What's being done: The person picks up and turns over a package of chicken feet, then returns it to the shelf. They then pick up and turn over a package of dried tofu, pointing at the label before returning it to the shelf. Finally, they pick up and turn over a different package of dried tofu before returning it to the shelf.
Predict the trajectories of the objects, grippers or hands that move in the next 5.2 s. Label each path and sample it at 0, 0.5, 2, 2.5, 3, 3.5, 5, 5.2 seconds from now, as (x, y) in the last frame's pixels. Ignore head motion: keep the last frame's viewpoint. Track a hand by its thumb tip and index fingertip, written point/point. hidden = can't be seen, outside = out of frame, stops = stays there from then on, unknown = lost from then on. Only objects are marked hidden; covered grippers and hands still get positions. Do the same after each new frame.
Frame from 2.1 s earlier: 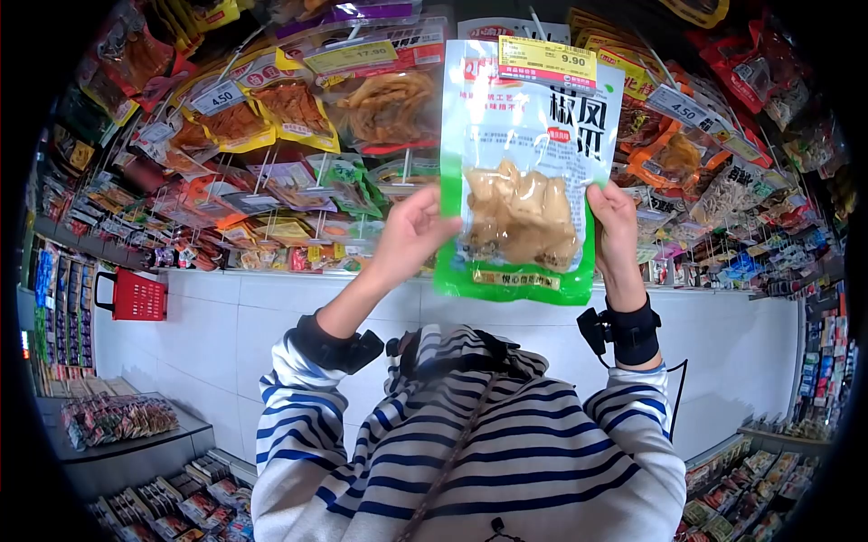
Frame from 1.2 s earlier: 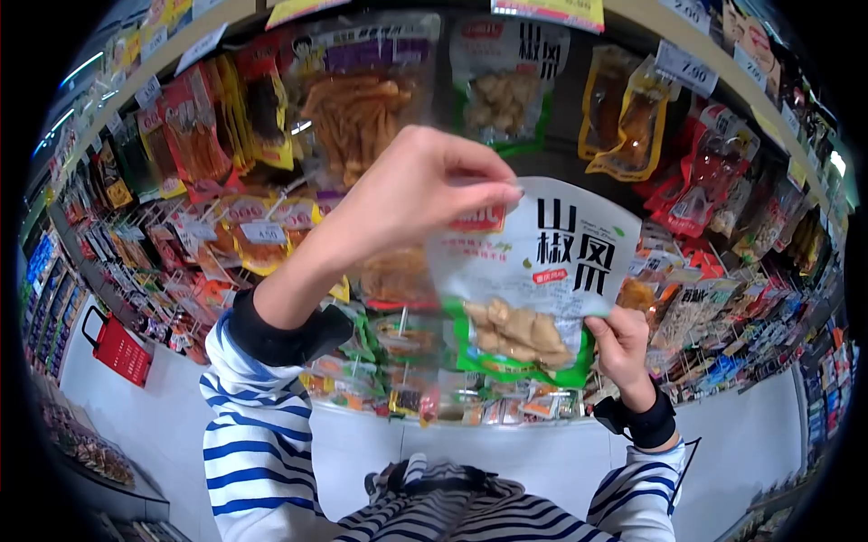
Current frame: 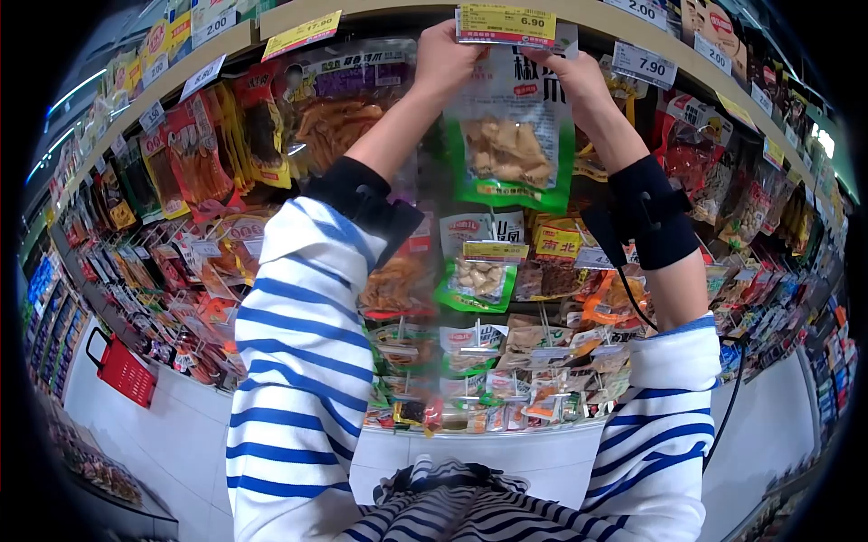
green and white chicken feet package: (513, 122) (499, 118) (474, 152) hidden hidden hidden hidden hidden
green and white chicken feet package: (472, 348) (472, 348) (472, 348) (472, 348) (472, 348) (472, 348) (470, 372) (470, 372)
left hand: (490, 39)/(489, 33) (485, 21)/(484, 16) unknown

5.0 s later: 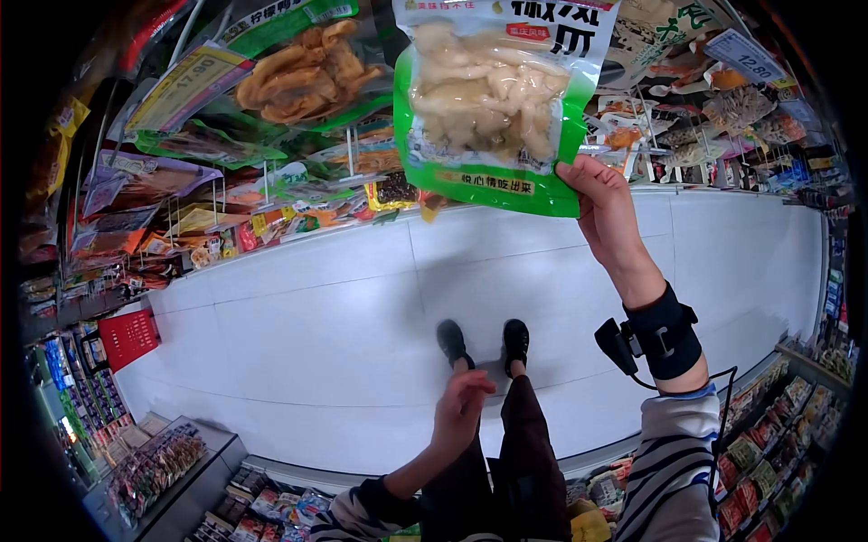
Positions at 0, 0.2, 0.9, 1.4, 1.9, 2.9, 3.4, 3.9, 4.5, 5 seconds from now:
green and white chicken feet package: (494, 89) (495, 89) (490, 57) (512, 31) (488, 26) stops
green and white chicken feet package: (462, 139) (462, 139) (462, 139) (462, 139) (462, 139) (468, 142) (481, 179) (483, 183) (463, 154) (463, 145)
left hand: (482, 393)/(484, 375) (483, 392)/(484, 379) (481, 395)/(481, 379) (476, 399)/(480, 383) (476, 386)/(477, 374) (461, 161)/(455, 158) (453, 188)/(453, 189) (459, 197)/(455, 189) (444, 178)/(438, 172) (442, 165)/(429, 164)
right hand: (567, 167)/(561, 174) (565, 167)/(557, 168) (560, 155)/(553, 161) (562, 103)/(554, 105) (569, 127)/(560, 119) (545, 231)/(537, 228) (537, 222)/(533, 213) (521, 227)/(522, 208) (535, 247)/(533, 231) (578, 300)/(571, 289)

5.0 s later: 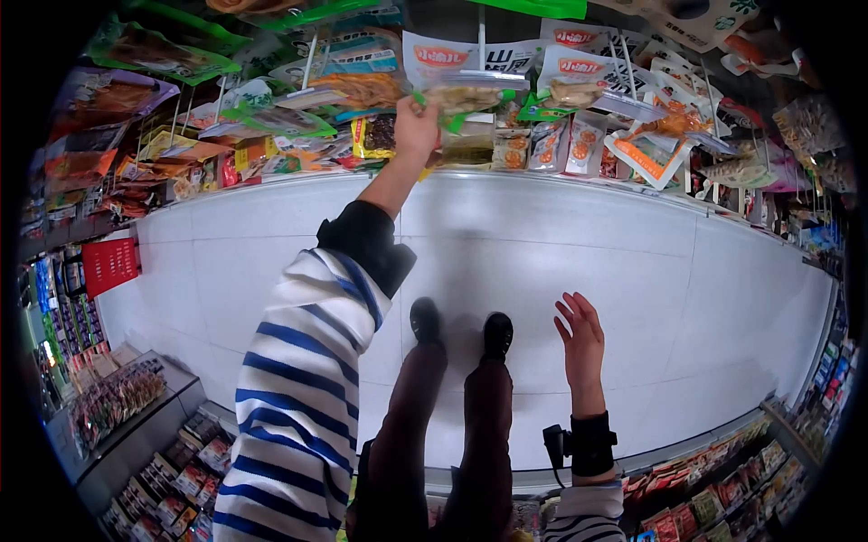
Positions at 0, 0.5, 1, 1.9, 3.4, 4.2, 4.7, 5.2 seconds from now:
narrow green snack packet: (163, 49) (163, 49) (163, 49) (163, 49) (151, 23) (156, 40) (163, 32) (162, 27)
left hand: (435, 102)/(420, 100) (401, 200)/(390, 198) (237, 500)/(238, 465) (139, 519)/(135, 503) unknown
right hand: (581, 312)/(575, 295) (641, 342)/(627, 309) (658, 529)/(644, 510) unknown

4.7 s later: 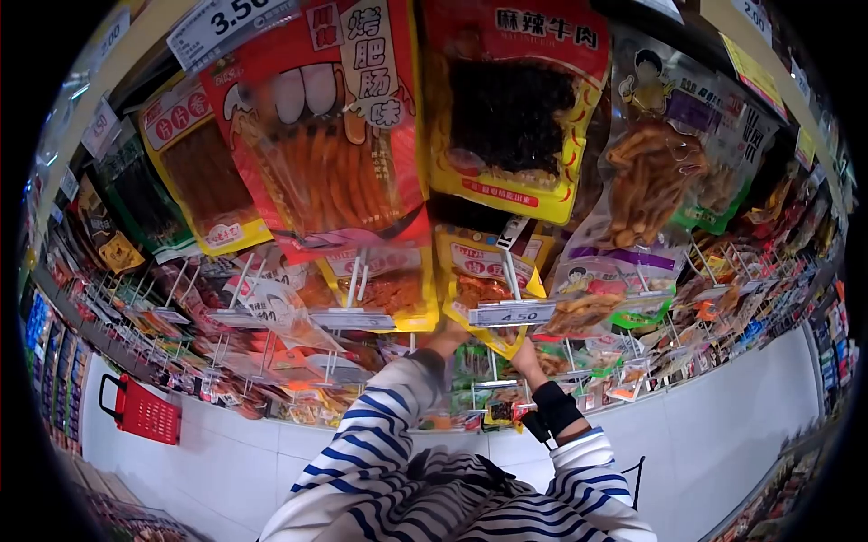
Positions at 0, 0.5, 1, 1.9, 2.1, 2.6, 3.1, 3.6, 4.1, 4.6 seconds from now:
dark dried tofu package with colorful dotted border: (513, 230) (513, 230) (513, 230) (513, 230) (513, 230) (513, 230) (513, 230) (474, 212) (472, 224) (430, 257)
left hand: (477, 327)/(478, 320) (481, 333)/(481, 325) (475, 339)/(467, 329) (432, 426)/(424, 410) (427, 436)/(419, 420) (392, 435)/(387, 417) (392, 425)/(394, 407) (397, 434)/(401, 415) (390, 436)/(392, 418) (399, 443)/(403, 427)
right hand: (498, 345)/(504, 342) (503, 347)/(503, 340) (514, 364)/(511, 354) (543, 380)/(534, 373) (528, 387)/(518, 381) (500, 394)/(491, 391) (549, 306)/(538, 284) (485, 259)/(485, 211) (503, 258)/(493, 236) (506, 289)/(507, 272)

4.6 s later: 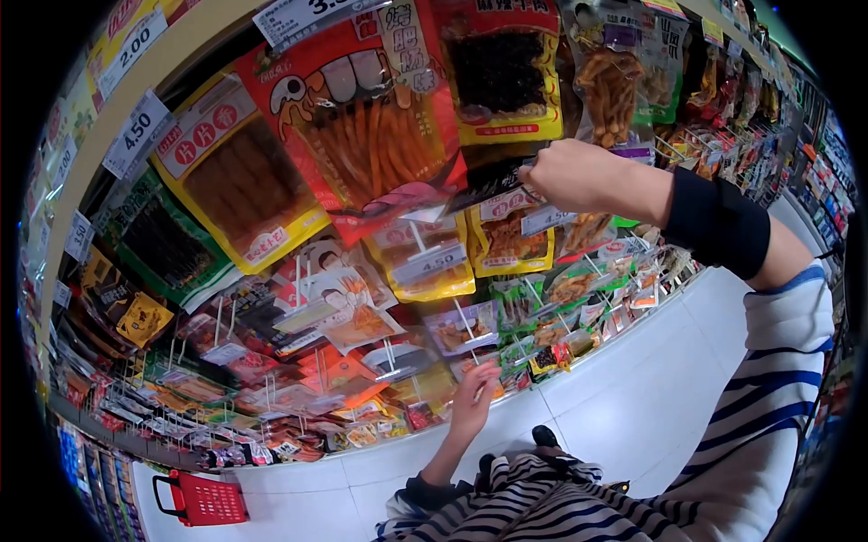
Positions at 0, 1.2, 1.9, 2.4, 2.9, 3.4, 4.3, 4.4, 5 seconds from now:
dark dried tofu package with colorful dotted border: (475, 190) (484, 333) (500, 375) (506, 375) (496, 362) (487, 370) (485, 377) (484, 376) (463, 374)
left hand: (494, 381)/(491, 364) (466, 379)/(477, 357) (436, 389)/(458, 380) (436, 379)/(457, 371) (437, 385)/(442, 365) (445, 386)/(446, 367) (441, 394)/(442, 372) (440, 394)/(441, 372) (429, 392)/(432, 377)
right hand: (547, 184)/(541, 175) (581, 424)/(604, 379) (553, 419)/(550, 383) (554, 409)/(551, 376) (549, 399)/(553, 364) (475, 416)/(462, 379) (492, 399)/(487, 361) (491, 399)/(485, 360) (477, 427)/(487, 378)

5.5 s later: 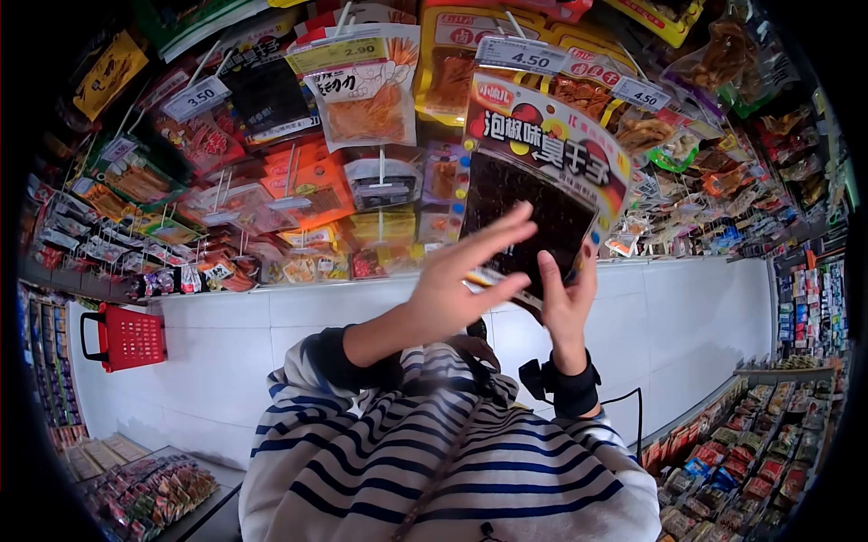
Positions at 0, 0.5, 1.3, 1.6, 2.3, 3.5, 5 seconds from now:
dark dried tofu package with colorful dotted border: (537, 196) (542, 231) (601, 309) (593, 348) (495, 416) (270, 395) (225, 162)
left hand: (516, 283)/(527, 222) (471, 308)/(475, 254) (534, 388)/(532, 340) (545, 432)/(541, 387) (476, 463)/(471, 441) (259, 432)/(261, 414) (202, 106)/(204, 97)
right hand: (546, 258)/(562, 226) (561, 269)/(572, 242) (614, 343)/(623, 307) (611, 376)/(618, 340) (528, 437)/(524, 407) (292, 393)/(291, 375) (257, 133)/(265, 133)

